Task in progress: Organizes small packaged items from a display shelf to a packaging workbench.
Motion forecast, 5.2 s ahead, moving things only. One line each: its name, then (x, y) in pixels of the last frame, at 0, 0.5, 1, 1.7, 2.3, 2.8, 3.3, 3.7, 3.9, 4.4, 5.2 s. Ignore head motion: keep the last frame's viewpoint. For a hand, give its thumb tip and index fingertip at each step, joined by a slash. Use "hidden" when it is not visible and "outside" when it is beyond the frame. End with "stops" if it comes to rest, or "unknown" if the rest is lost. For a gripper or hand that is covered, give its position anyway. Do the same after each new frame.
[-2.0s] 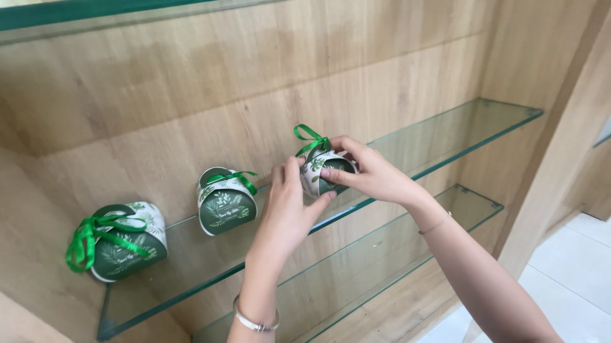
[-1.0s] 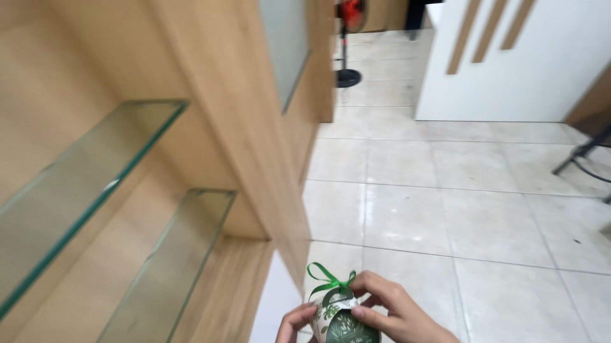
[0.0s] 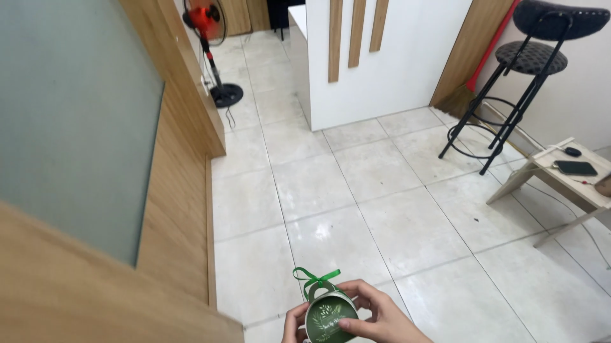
green and white gift box with ribbon: (330, 317) (281, 186) (295, 107) (278, 65) (259, 25) outside outside outside outside outside outside
left hand: (320, 327)/(308, 301) (284, 201)/(275, 183) (296, 121)/(285, 120) (275, 78)/(274, 83) (255, 30)/(257, 40) (259, 3)/(259, 11) outside/(259, 6) outside outside outside outside
right hand: (338, 324)/(335, 292) (288, 185)/(290, 175) (299, 98)/(301, 100) (278, 50)/(280, 55) (262, 17)/(265, 22) outside outside outside outside outside outside

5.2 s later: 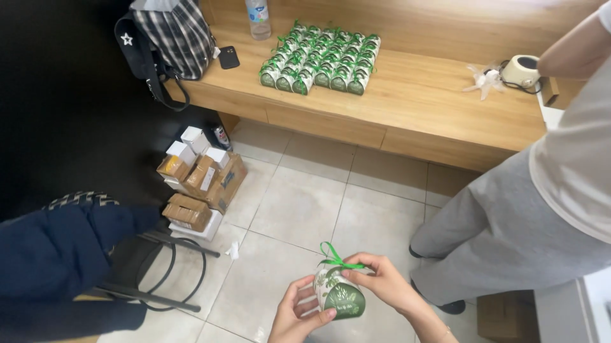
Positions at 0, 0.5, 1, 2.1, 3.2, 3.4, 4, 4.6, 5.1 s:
green and white gift box with ribbon: (340, 293) (318, 211) (316, 113) (317, 79) (318, 77) (318, 77) (318, 77) hidden hidden
left hand: (332, 310)/(314, 276) (308, 219)/(304, 210) (305, 131)/(303, 132) (316, 101)/(318, 104) (316, 108)/(314, 113) (312, 115)/(310, 121) (284, 142)/(282, 149) (267, 264)/(265, 273) outside
right hand: (345, 274)/(341, 271) (325, 193)/(325, 195) (320, 105)/(321, 106) (320, 87)/(323, 82) (336, 98)/(339, 92) (334, 115)/(332, 111) (302, 136)/(295, 136) (263, 240)/(252, 245) outside

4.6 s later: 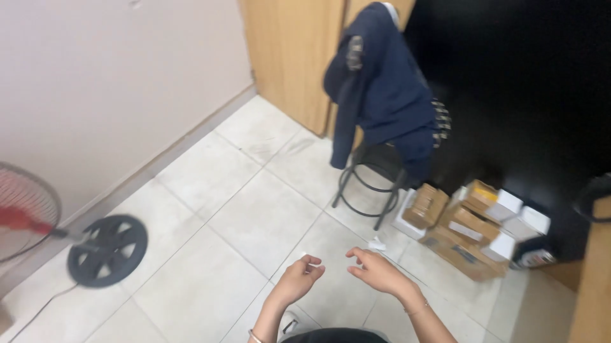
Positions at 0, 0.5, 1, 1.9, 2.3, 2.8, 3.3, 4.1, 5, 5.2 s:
left hand: (322, 268)/(317, 265) (165, 265)/(155, 261) (65, 257)/(52, 267) outside outside outside unknown
right hand: (349, 271)/(348, 259) (201, 239)/(199, 231) (74, 214)/(70, 214) outside outside outside unknown

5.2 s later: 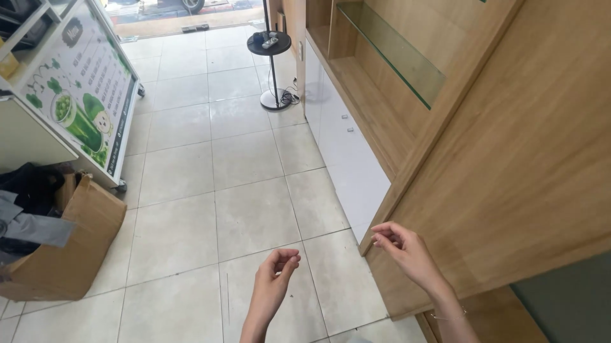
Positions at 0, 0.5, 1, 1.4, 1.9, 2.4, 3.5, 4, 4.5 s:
green and white gift box with ribbon: hidden hidden outside outside outside outside outside (298, 43) (293, 95)
left hand: (295, 260)/(298, 255) (291, 148)/(294, 148) (294, 59)/(297, 61) outside outside outside outside (313, 27)/(316, 31) (317, 80)/(320, 89)
right hand: (378, 238)/(373, 233) (346, 133)/(344, 132) (338, 37)/(336, 37) outside outside outside outside (311, 18)/(308, 25) (304, 73)/(302, 78)

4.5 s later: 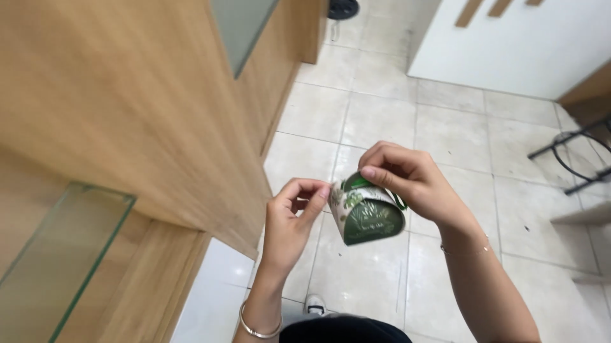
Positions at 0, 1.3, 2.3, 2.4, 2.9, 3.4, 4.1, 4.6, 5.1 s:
green and white gift box with ribbon: (368, 211) (446, 16) outside outside outside outside outside outside outside
left hand: (330, 193)/(330, 186) (445, 8)/(468, 7) outside outside outside outside outside outside outside
right hand: (365, 172)/(365, 182) outside outside outside outside outside outside outside outside

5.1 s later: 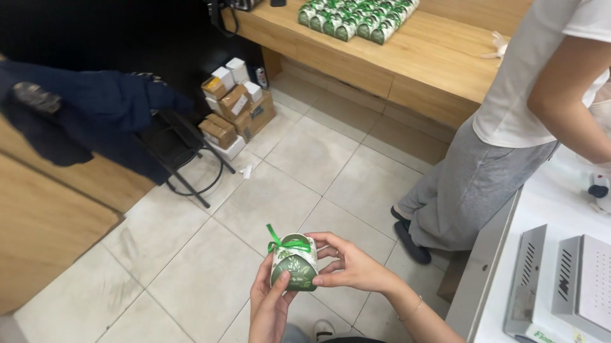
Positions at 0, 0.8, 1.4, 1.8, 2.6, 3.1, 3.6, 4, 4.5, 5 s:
green and white gift box with ribbon: (294, 264) (312, 85) (351, 40) (360, 30) (363, 31) (363, 37) (363, 20) (363, 20) (363, 20) hidden
left hand: (285, 271)/(280, 249) (298, 89)/(299, 95) (338, 45)/(340, 57) (350, 39)/(352, 46) (356, 45)/(358, 41) (355, 46)/(356, 45) (343, 21)/(345, 28) (309, 21)/(309, 24) (290, 52)/(287, 54) (279, 132)/(273, 135)
right hand: (315, 283)/(303, 238) (316, 91)/(323, 73) (355, 42)/(361, 27) (362, 37)/(369, 24) (363, 37)/(375, 29) (364, 42)/(373, 37) (376, 19)/(375, 18) (343, 10)/(340, 9) (297, 35)/(294, 36) (261, 101)/(258, 105)

